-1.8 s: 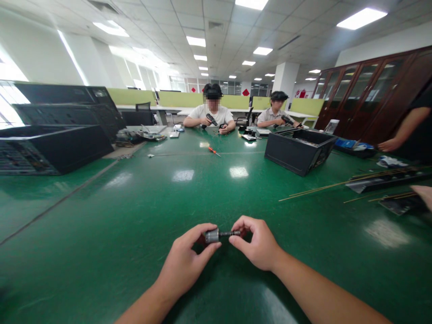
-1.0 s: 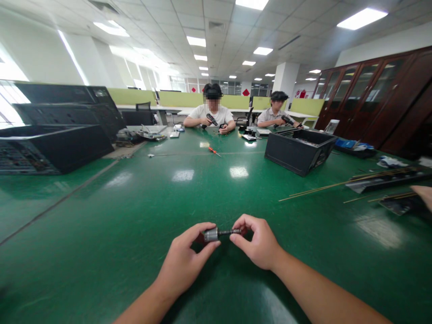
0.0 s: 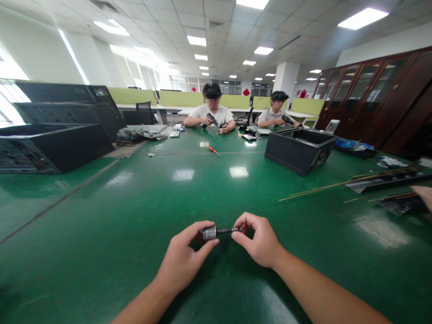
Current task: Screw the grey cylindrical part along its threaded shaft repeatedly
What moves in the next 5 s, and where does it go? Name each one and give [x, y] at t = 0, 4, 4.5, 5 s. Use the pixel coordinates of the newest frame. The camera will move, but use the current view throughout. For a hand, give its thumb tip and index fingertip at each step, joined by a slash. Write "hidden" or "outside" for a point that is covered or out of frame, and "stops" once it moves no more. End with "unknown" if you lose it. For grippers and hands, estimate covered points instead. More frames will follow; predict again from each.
right hand: [234, 234]/[236, 233] [222, 255]/[217, 254] [223, 260]/[217, 255] [220, 263]/[216, 234]

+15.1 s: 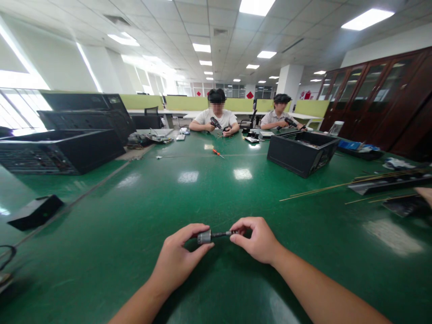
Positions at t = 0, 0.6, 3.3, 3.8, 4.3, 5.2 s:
grey cylindrical part with threaded shaft: [212, 236] [212, 235] hidden hidden hidden [227, 231]
right hand: [231, 238]/[229, 235] [232, 236]/[230, 234] [226, 255]/[219, 248] [225, 260]/[219, 250] [231, 248]/[220, 221] [236, 238]/[229, 222]

